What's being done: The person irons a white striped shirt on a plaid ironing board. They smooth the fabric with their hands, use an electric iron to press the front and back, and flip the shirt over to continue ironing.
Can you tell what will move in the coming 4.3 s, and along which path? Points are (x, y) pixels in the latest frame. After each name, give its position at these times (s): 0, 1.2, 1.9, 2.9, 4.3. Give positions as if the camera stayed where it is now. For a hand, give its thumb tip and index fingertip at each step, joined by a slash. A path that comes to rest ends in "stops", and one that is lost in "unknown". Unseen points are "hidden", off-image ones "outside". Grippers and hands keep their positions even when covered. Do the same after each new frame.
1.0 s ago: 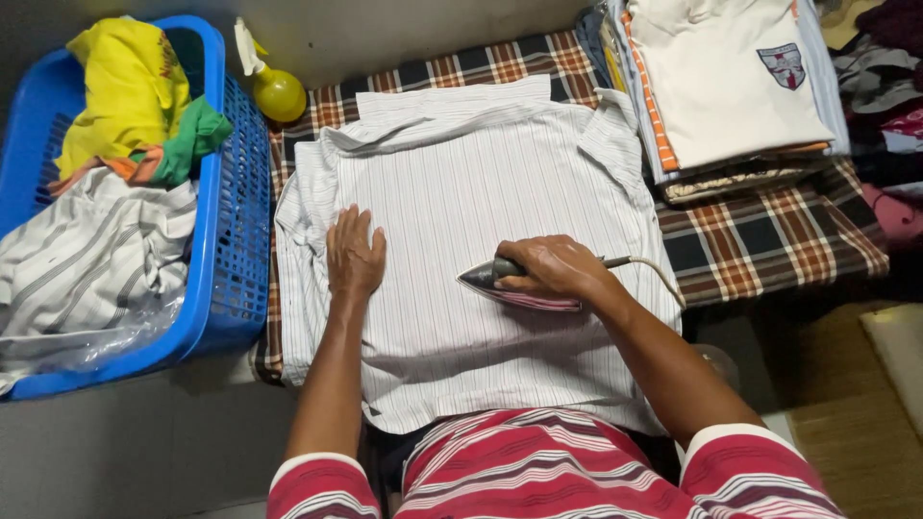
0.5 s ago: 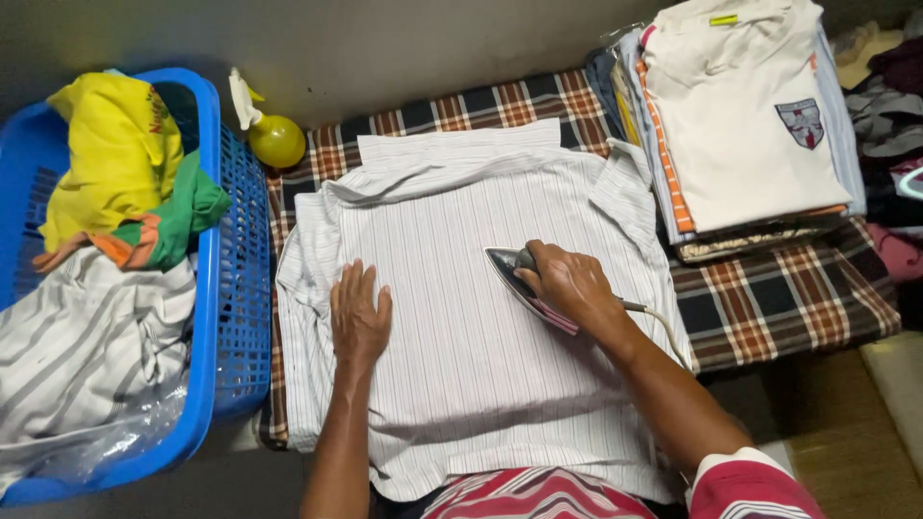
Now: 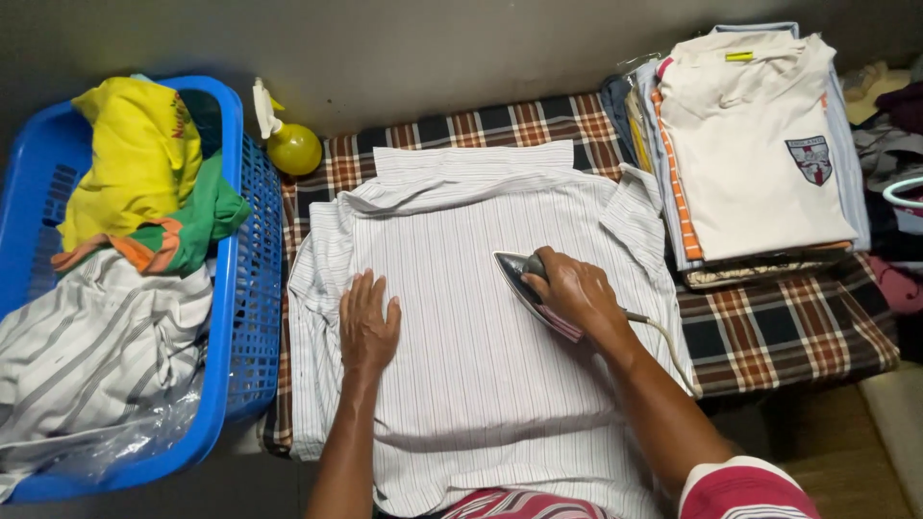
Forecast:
electric iron with cord: (544, 294) (547, 309) (552, 284) (447, 263) (530, 314)
left hand: (395, 299)/(384, 281) (394, 307)/(382, 287) (391, 307)/(380, 287) (389, 307)/(378, 287) (362, 336)/(349, 314)
right hand: (529, 279)/(537, 263) (528, 289)/(538, 271) (536, 260)/(545, 242) (421, 245)/(425, 224) (508, 299)/(513, 278)

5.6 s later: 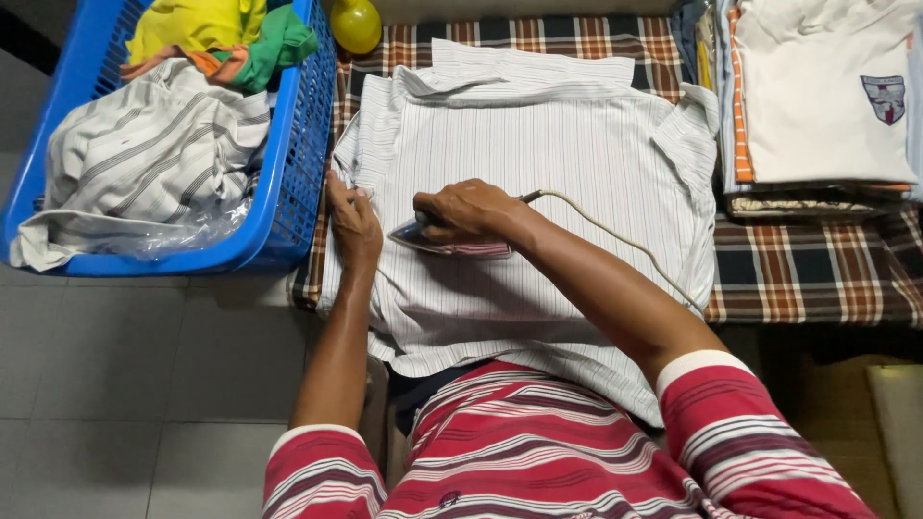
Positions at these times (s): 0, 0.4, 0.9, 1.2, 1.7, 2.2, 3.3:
electric iron with cord: (450, 236) (448, 242) (453, 258) (504, 224) (620, 165) (615, 188) (806, 272)
left hand: (359, 194)/(329, 174) (357, 195)/(338, 175) (357, 193)/(345, 178) (395, 191)/(382, 159) (500, 196)/(477, 170) (499, 196)/(479, 171) (485, 102)/(496, 87)
right hand: (429, 232)/(426, 215) (423, 235)/(426, 220) (430, 256)/(430, 243) (482, 206)/(491, 196) (615, 130)/(635, 126) (599, 153)/(615, 146) (812, 249)/(835, 245)

